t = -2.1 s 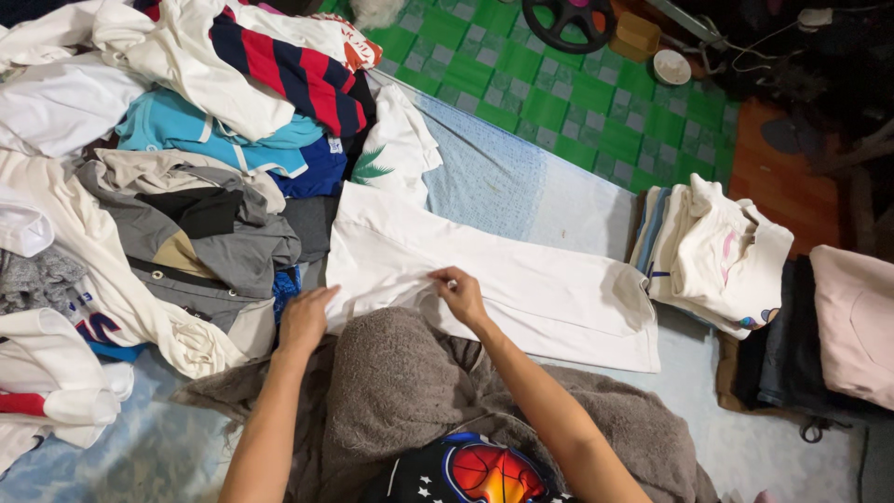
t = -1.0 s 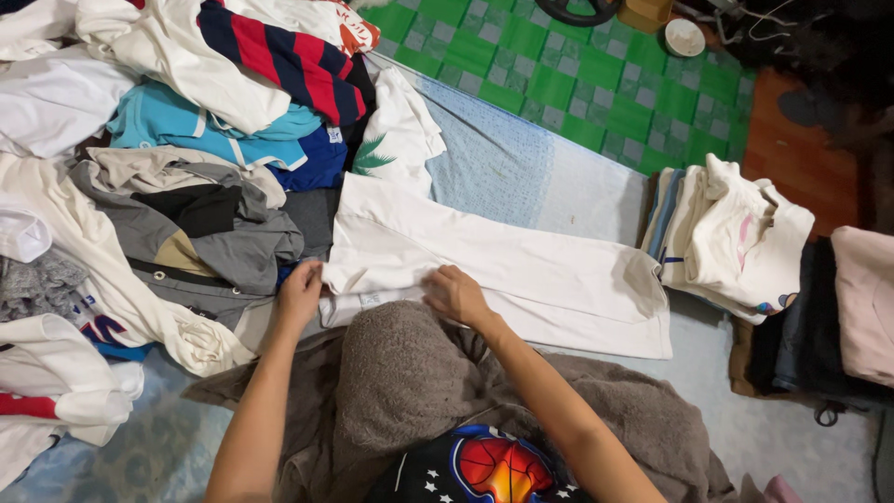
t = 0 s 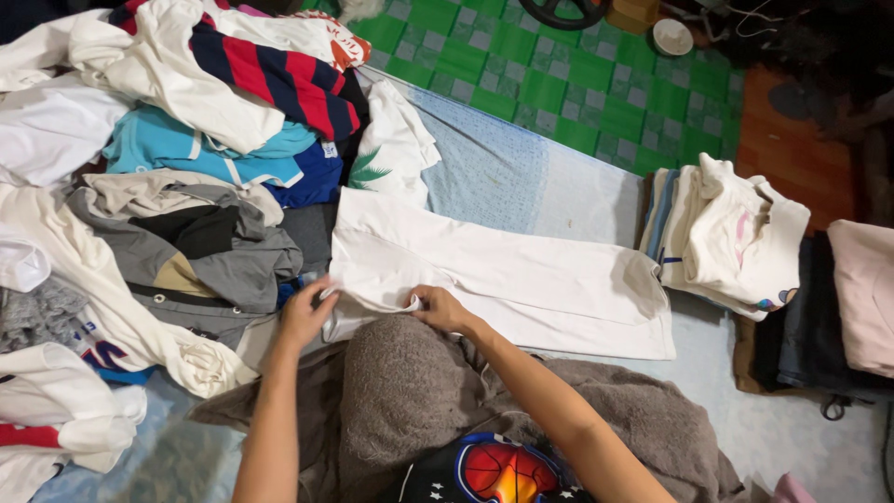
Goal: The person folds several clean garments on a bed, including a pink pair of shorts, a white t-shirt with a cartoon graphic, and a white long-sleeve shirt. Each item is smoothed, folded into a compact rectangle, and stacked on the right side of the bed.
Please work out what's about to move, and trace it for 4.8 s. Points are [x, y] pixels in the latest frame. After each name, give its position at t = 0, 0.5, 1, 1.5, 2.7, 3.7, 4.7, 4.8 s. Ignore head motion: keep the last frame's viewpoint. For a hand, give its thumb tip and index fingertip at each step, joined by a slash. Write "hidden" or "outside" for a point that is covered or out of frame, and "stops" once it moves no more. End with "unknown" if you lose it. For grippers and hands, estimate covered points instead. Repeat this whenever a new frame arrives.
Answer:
white t-shirt with blue and yellow print: [497, 277] [498, 286] [503, 284] [503, 283] [500, 280] [488, 282] [447, 276] [448, 276]
left hand: [334, 293]/[330, 284] [348, 294]/[348, 285] [354, 232]/[350, 224] [356, 231]/[343, 221] [509, 278]/[486, 246] [508, 280]/[485, 248] [480, 248]/[476, 257] [479, 254]/[473, 257]
right hand: [411, 317]/[405, 310] [428, 297]/[427, 299] [436, 243]/[439, 238] [434, 235]/[442, 238] [564, 296]/[578, 269] [651, 290]/[679, 296] [468, 286]/[475, 255] [467, 290]/[469, 266]

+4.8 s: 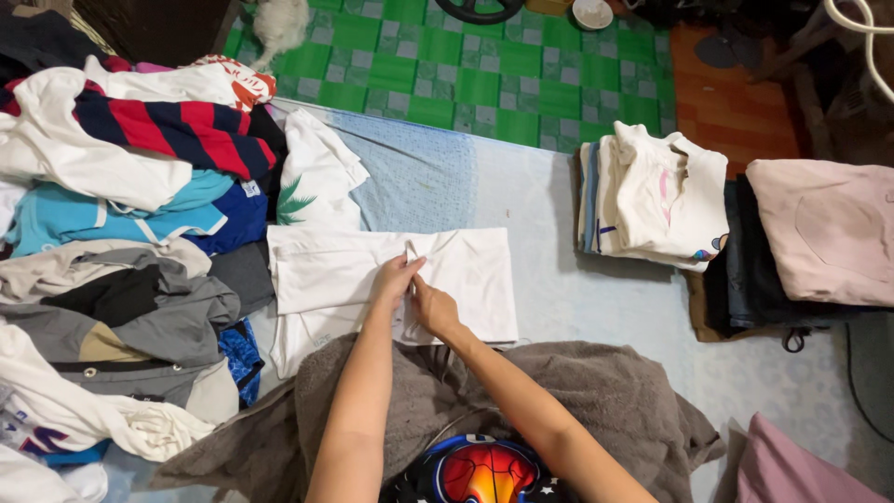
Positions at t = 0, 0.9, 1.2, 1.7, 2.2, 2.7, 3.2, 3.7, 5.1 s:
white t-shirt with blue and yellow print: [394, 288] [391, 284] [391, 284] [385, 286] [383, 286] [390, 287] [489, 271] [501, 277] [469, 276]
left hand: [421, 260]/[418, 264] [407, 232]/[408, 228] [402, 230]/[400, 223] [432, 260]/[410, 230] [415, 272]/[391, 244] [430, 285]/[405, 258] [526, 276]/[507, 249] [513, 280]/[518, 276] [430, 242]/[412, 235]
right hand: [414, 299]/[412, 274] [417, 337]/[414, 306] [420, 337]/[414, 311] [420, 340]/[413, 316] [497, 275]/[515, 257] [491, 276]/[493, 271] [589, 255]/[589, 246] [566, 250]/[568, 232] [483, 285]/[497, 256]

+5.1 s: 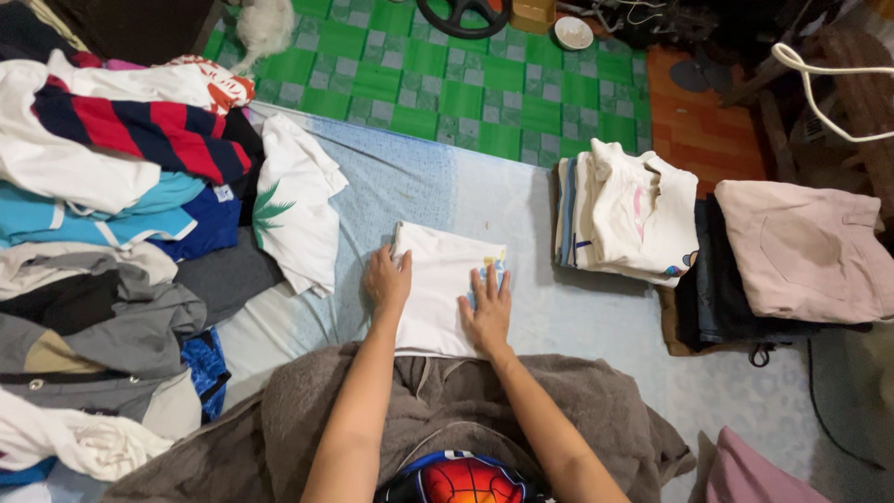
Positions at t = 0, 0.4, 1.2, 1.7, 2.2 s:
white t-shirt with blue and yellow print: [447, 291] [445, 290] [446, 290] [445, 292] [475, 256]
left hand: [409, 256]/[390, 249] [396, 233]/[389, 237] [433, 283]/[416, 253] [437, 286]/[419, 264] [406, 281]/[447, 269]
right hand: [461, 301]/[475, 271] [460, 301]/[471, 271] [463, 299]/[476, 268] [481, 292]/[487, 283] [486, 271]/[471, 240]

